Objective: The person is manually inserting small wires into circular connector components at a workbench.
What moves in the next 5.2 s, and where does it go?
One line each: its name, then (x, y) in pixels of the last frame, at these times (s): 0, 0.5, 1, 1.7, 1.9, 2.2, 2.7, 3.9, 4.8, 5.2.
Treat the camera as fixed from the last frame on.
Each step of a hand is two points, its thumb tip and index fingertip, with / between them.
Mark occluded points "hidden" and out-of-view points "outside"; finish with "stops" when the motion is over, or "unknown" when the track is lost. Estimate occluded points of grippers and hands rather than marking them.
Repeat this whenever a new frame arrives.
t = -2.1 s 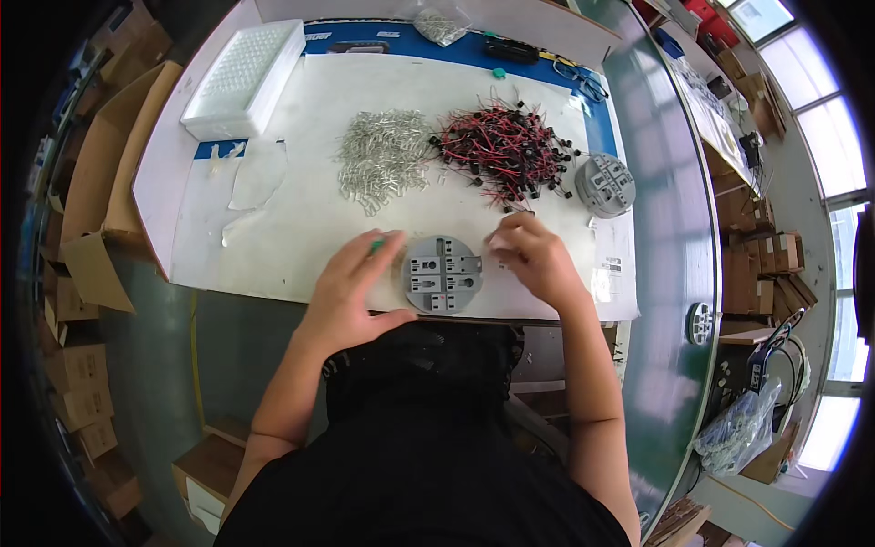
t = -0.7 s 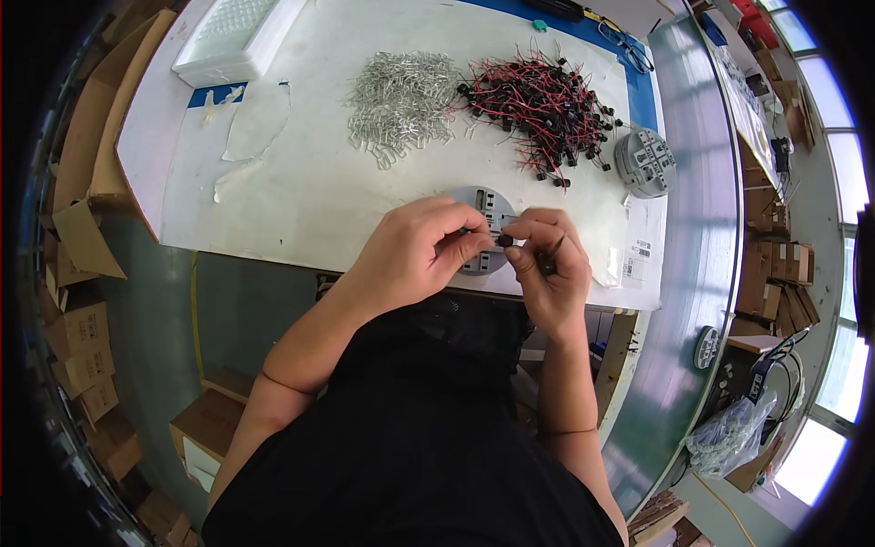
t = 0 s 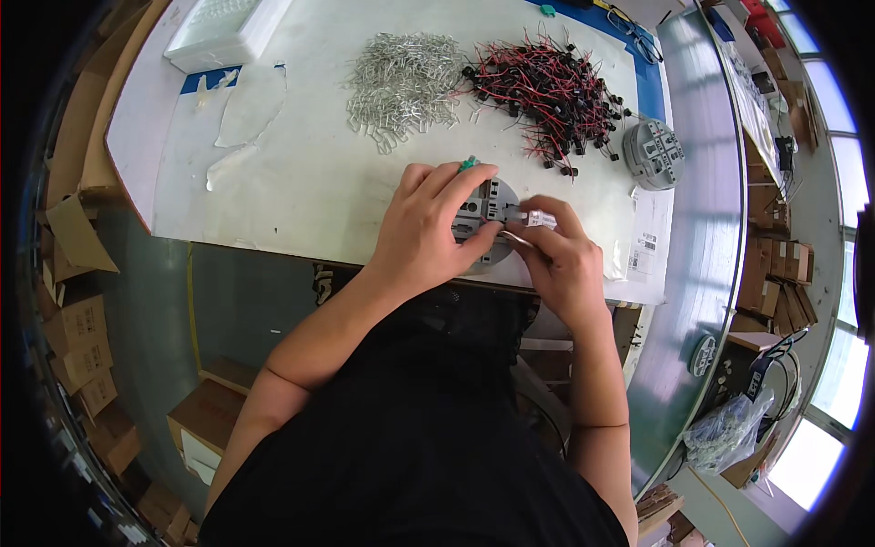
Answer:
round gray connector disc: (484, 223) (482, 221) (480, 219) (480, 219) (480, 219) (480, 219) (480, 219) (480, 214) (394, 230) (432, 232)
small flat screwdriver: (518, 239) (576, 230) (479, 104) (563, 126) (526, 152) (519, 146) (516, 153) (510, 175) (479, 155) (478, 152)
small green plastic block: (469, 164) (468, 164) (421, 193) (449, 198) (462, 195) (464, 199) (460, 194) (454, 181) (388, 165) (431, 169)
black buzzer with red wires: (500, 228) (503, 230) (507, 232) (507, 232) (507, 232) (507, 232) (507, 232) hidden (414, 249) (452, 253)
left hand: (486, 223)/(494, 171) (485, 228)/(493, 170) (435, 209)/(438, 182) (450, 215)/(448, 186) (458, 211)/(461, 183) (462, 213)/(466, 185) (460, 209)/(462, 182) (455, 196)/(453, 166) (391, 178)/(380, 153) (438, 180)/(427, 154)
right hand: (517, 244)/(512, 229) (562, 205)/(527, 230) (487, 117)/(479, 98) (522, 158)/(529, 145) (500, 184)/(512, 170) (491, 181)/(510, 164) (495, 183)/(503, 186) (491, 212)/(511, 158) (477, 167)/(475, 154) (496, 173)/(492, 156)

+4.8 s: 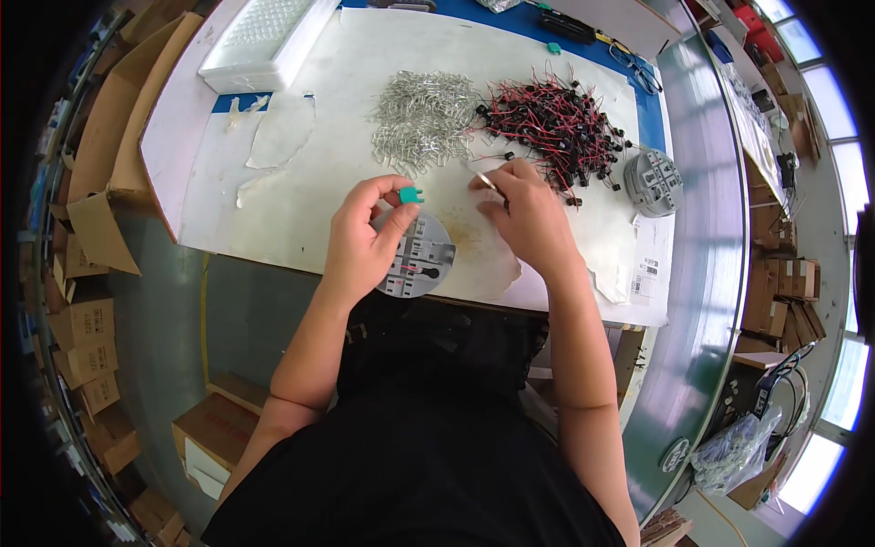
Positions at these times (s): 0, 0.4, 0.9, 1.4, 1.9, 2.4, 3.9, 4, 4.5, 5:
round gray connector disc: (414, 254) (448, 258) (483, 245) (492, 253) (492, 253) (492, 253) (504, 243) stops
small flat screwdriver: (492, 187) (491, 184) (544, 184) (522, 202) (536, 201) (532, 199) hidden hidden (509, 256) (505, 253)
small green plastic block: (409, 194) (448, 199) (464, 226) (476, 241) (486, 217) (483, 213) hidden hidden hidden hidden
black buzzer with red wires: (432, 272) (466, 277) (503, 262) (514, 265) (514, 265) (514, 265) hidden hidden hidden hidden
left hand: (412, 207)/(402, 183) (454, 209)/(445, 186) (465, 236)/(462, 211) (480, 254)/(471, 228) (482, 229)/(482, 204) (483, 224)/(486, 197) (488, 290)/(481, 198) stops
right hand: (490, 199)/(488, 187) (508, 205)/(504, 189) (515, 209)/(520, 214) (510, 219)/(521, 223) (516, 219)/(521, 222) (507, 222)/(511, 227) (534, 256)/(550, 265) (529, 260)/(548, 272) (523, 261)/(542, 271) (518, 263)/(532, 268)

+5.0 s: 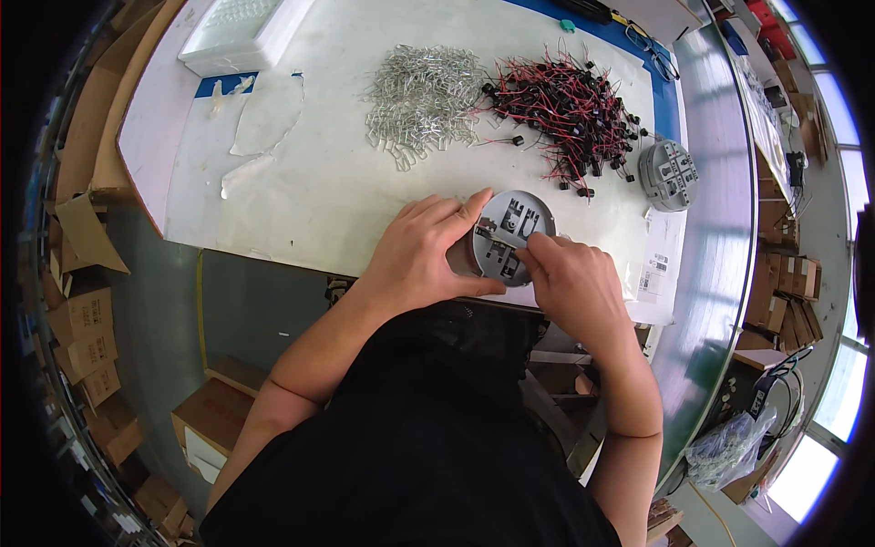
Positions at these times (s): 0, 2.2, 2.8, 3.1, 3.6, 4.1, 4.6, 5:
round gray connector disc: (513, 238) (512, 235) (519, 249) (573, 252) (719, 303) (733, 346) stops
round gray connector disc: (671, 174) (671, 174) (671, 174) (671, 174) (671, 174) (682, 166) (472, 227) (493, 234)
small flat screwdriver: (510, 245) (502, 239) (500, 271) (559, 243) (644, 200) (704, 168) (537, 136) (566, 178)
small green plastic block: hidden hidden hidden hidden (462, 209) (405, 210) (427, 193) (446, 179)
black buzzer with red wires: (518, 139) (518, 139) (518, 139) (518, 139) (518, 139) (518, 139) (515, 140) (533, 176)
left hand: (496, 289)/(488, 187) (495, 289)/(482, 185) (454, 238)/(461, 221) (492, 238)/(498, 239) (476, 215)/(477, 217) (430, 236)/(421, 198) (476, 267)/(466, 174) (485, 212)/(455, 160)
right hand: (524, 256)/(539, 261) (531, 261)/(537, 264) (488, 302)/(514, 262) (525, 265)/(567, 241) (732, 308)/(734, 318) (677, 180)/(685, 185) (529, 155)/(532, 140) (533, 188)/(542, 175)

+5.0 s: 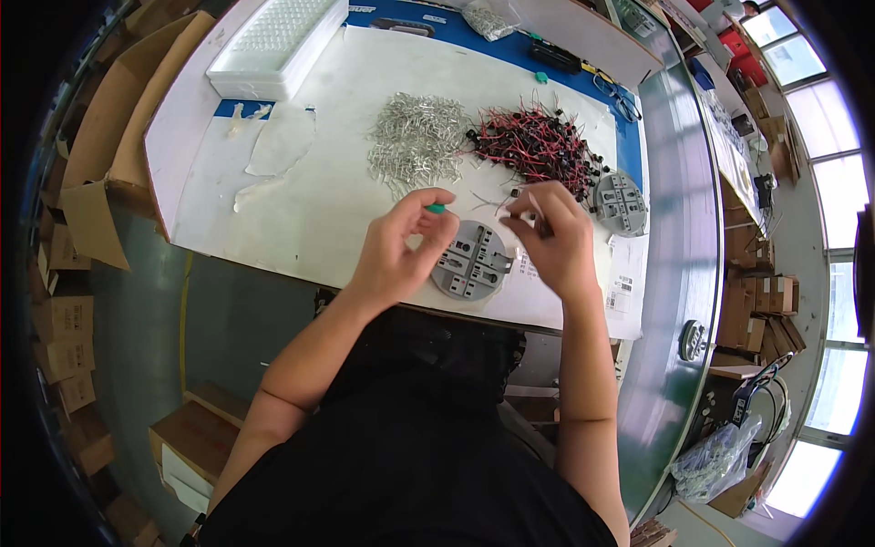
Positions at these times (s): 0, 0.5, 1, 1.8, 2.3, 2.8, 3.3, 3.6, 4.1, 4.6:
round gray connector disc: (470, 260) (470, 260) (470, 260) (477, 258) (491, 264) stops
small flat screwdriver: (536, 209) (558, 281) (503, 279) (560, 280) (497, 151) (482, 155) (509, 163) (522, 192) (528, 204) (539, 199)
small green plastic block: (436, 208) hidden hidden (462, 260) (477, 268) (423, 240) (441, 234) (450, 238) (468, 256) (467, 254)
black buzzer with red wires: (509, 208) (504, 276) hidden hidden hidden (506, 279) stops
left hand: (468, 235)/(444, 193) (491, 274)/(492, 274) (468, 271)/(460, 265) (483, 272)/(465, 260) (485, 282)/(478, 266) (432, 253)/(430, 239) (448, 247)/(449, 222) (449, 251)/(452, 223) (463, 266)/(473, 243) (465, 267)/(472, 243)
right hand: (508, 218)/(515, 206) (493, 288)/(507, 271) (500, 286)/(497, 273) (539, 255)/(510, 277) (484, 174)/(487, 165) (473, 180)/(480, 172) (491, 191)/(492, 185) (506, 227)/(508, 216) (506, 234)/(513, 215) (509, 235)/(518, 229)

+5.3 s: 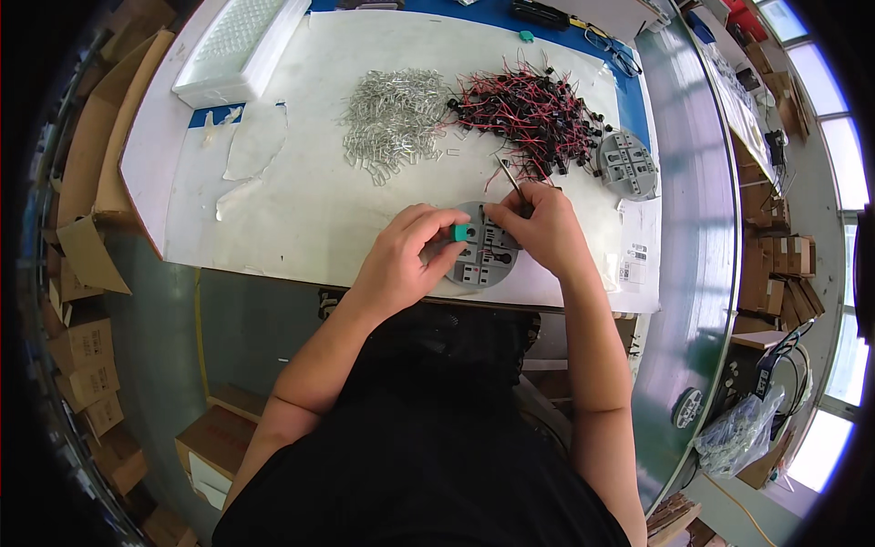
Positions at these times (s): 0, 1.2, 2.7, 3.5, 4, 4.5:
small flat screwdriver: (514, 186) (535, 177) (486, 246) stops
small green plastic block: (461, 232) (484, 213) hidden hidden hidden hidden
left hand: (457, 245)/(465, 218) (476, 225)/(483, 203) (484, 284)/(472, 183) stops
right hand: (491, 211)/(508, 218) (518, 189)/(506, 196) (503, 253)/(522, 265) (500, 256)/(516, 265) stops

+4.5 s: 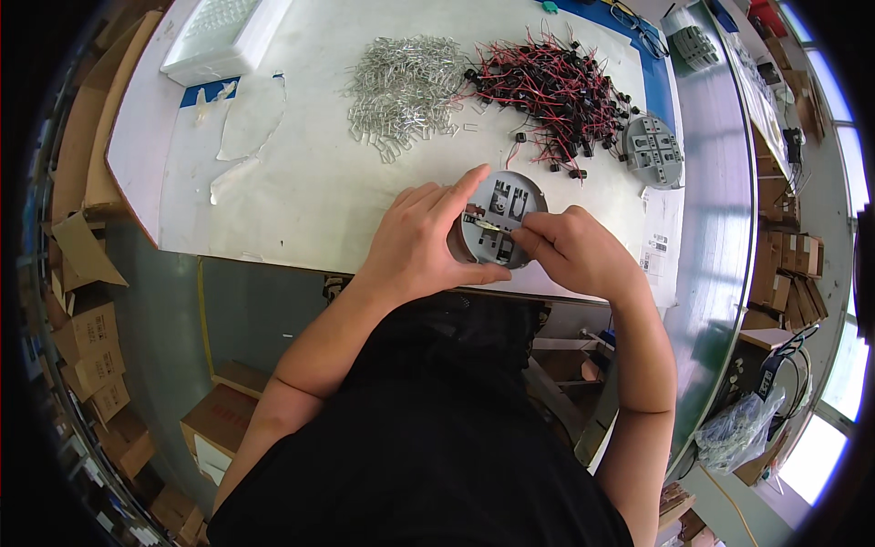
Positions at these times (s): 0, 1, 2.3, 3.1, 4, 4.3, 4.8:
round gray connector disc: (502, 219) (502, 218) (737, 305) stops
round gray connector disc: (654, 149) (654, 149) (649, 147) (482, 212) (475, 233) stops
small flat screwdriver: (498, 228) (493, 224) hidden (542, 221) (552, 136) (546, 187) (512, 177)
small green plastic block: hidden hidden (455, 214) (428, 161) (456, 179) (456, 186) (456, 196)
left hand: (502, 275)/(485, 165) (503, 276)/(488, 166) (459, 220)/(467, 203) (462, 264)/(449, 162) (483, 200)/(475, 169) (482, 220)/(483, 216) (473, 225)/(474, 220)
right hand: (518, 236)/(533, 248) (518, 238)/(530, 248) (647, 174)/(653, 168) (532, 234)/(538, 218) (491, 169)/(490, 163) (498, 221)/(504, 213) (496, 215)/(507, 219)

